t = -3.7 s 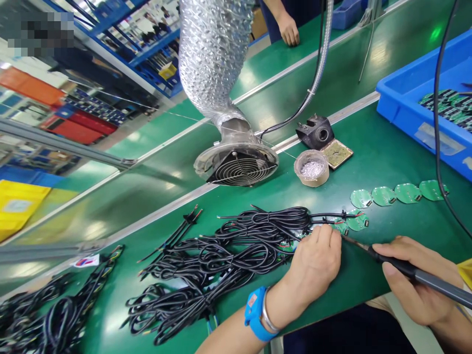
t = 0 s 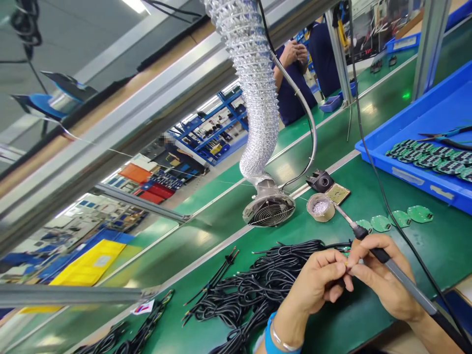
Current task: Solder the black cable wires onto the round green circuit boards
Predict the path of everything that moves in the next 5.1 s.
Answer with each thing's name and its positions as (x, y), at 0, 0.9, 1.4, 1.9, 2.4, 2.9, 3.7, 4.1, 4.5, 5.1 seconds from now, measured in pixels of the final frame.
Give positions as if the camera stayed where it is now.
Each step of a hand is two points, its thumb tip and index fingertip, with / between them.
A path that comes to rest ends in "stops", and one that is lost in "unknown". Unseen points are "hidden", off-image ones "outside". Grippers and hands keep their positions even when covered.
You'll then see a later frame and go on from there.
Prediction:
soldering iron: (391, 267) (391, 285) (399, 288) (399, 259) (391, 259) (411, 253) (410, 253) (415, 260) (417, 260) (417, 256)
long coiled black cable: (247, 329) (241, 336) (226, 352) outside (224, 353) (228, 353) outside (226, 353) (227, 353) (235, 346)
left hand: (349, 264)/(346, 272) (340, 253)/(337, 261) (359, 280)/(357, 285) (356, 263)/(360, 270) (355, 247)/(357, 252) (356, 246)/(358, 251) (356, 245)/(358, 251) (358, 249)/(360, 249) (361, 248)/(360, 253) (360, 251)/(359, 255)
right hand: (356, 263)/(362, 250) (358, 269)/(360, 260) (365, 269)/(360, 254) (379, 246)/(374, 233) (379, 248)/(364, 235) (398, 254)/(384, 238) (403, 255)/(388, 241) (400, 259)/(386, 245) (401, 258)/(388, 245) (402, 253)/(389, 242)

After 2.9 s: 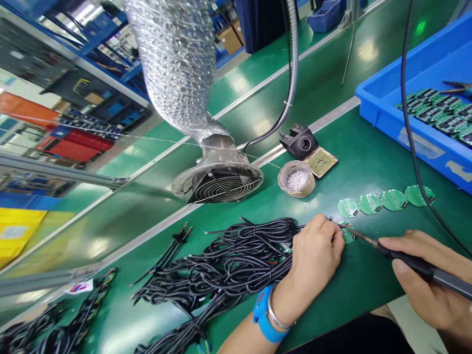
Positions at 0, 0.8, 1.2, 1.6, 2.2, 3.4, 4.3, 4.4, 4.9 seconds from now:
soldering iron: (417, 265) (417, 266) (421, 276) (424, 275) (430, 276) (437, 287) (440, 294) (439, 294) (431, 294)
long coiled black cable: (184, 334) (183, 338) (178, 342) (180, 343) (200, 326) (190, 337) (193, 343) stops
left hand: (336, 232)/(337, 237) (336, 231)/(337, 237) (338, 236)/(339, 235) (342, 236)/(339, 239) (340, 238)/(338, 241) (341, 235)/(339, 240) (344, 245)/(342, 246) stops
right hand: (394, 258)/(383, 242) (401, 262)/(389, 246) (395, 264)/(384, 251) (398, 263)/(387, 251) (403, 262)/(391, 250) (412, 276)/(401, 263) (413, 278)/(398, 269) (411, 277)/(395, 268) (404, 278)/(390, 269)

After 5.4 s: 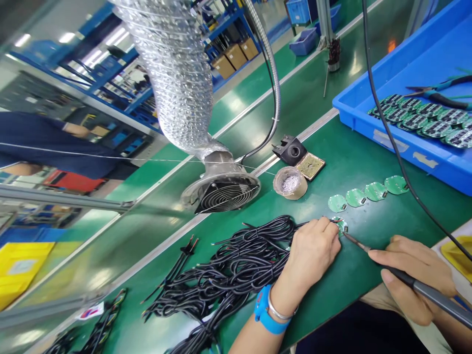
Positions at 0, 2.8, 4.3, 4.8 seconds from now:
soldering iron: (402, 276) hidden (297, 163) (297, 163)
panel of round green circuit boards: (426, 117) hidden (441, 116) (376, 173)
left hand: (334, 234)/(333, 238) (93, 312)/(97, 303) unknown

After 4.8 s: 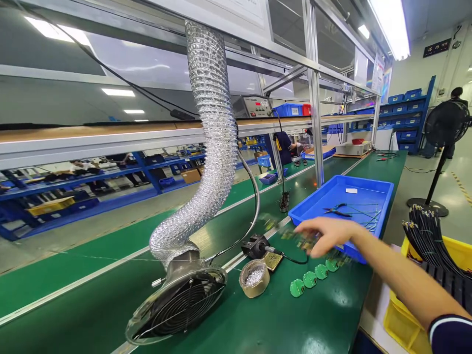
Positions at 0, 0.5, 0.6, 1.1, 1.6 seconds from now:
panel of round green circuit boards: (306, 239) (178, 338) (196, 321) outside outside
right hand: (306, 264)/(294, 243) outside/(214, 309) outside/(214, 306) outside (192, 348)/(207, 334)

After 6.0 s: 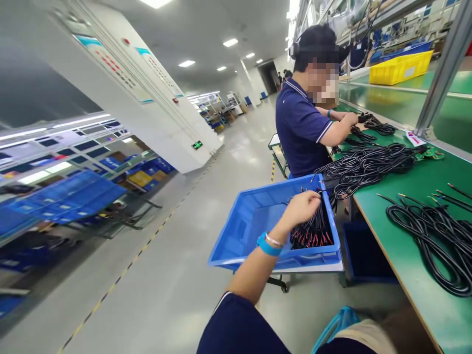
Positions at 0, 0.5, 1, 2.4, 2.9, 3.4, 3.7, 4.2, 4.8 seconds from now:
bundle of short red-tipped black cables: (310, 228) (293, 218) outside outside outside outside stops
left hand: (325, 202)/(326, 203) (304, 188)/(306, 192) outside outside outside outside unknown

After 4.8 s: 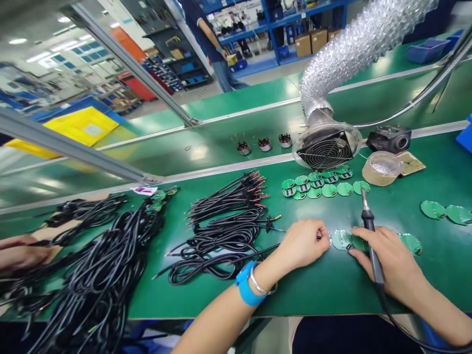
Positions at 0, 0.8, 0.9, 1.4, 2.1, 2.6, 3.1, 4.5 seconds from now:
soldering iron: (372, 246) (383, 250) (383, 251) (382, 253) (388, 258) (387, 258) (385, 259) (389, 240)
short black cable: (317, 236) (314, 234) (314, 234) (314, 234) (313, 237) (305, 239) (305, 240) (299, 238)
left hand: (324, 241)/(328, 245) (320, 234)/(323, 239) (320, 234)/(323, 239) (320, 234)/(322, 240) (322, 240)/(326, 238) (323, 238)/(322, 239) (323, 237)/(325, 240) (302, 201)/(308, 203)
right hand: (359, 249)/(352, 235) (362, 243)/(363, 242) (362, 243)/(363, 242) (361, 244)/(362, 242) (368, 252)/(369, 247) (365, 252)/(366, 246) (365, 252)/(365, 246) (361, 244)/(361, 233)

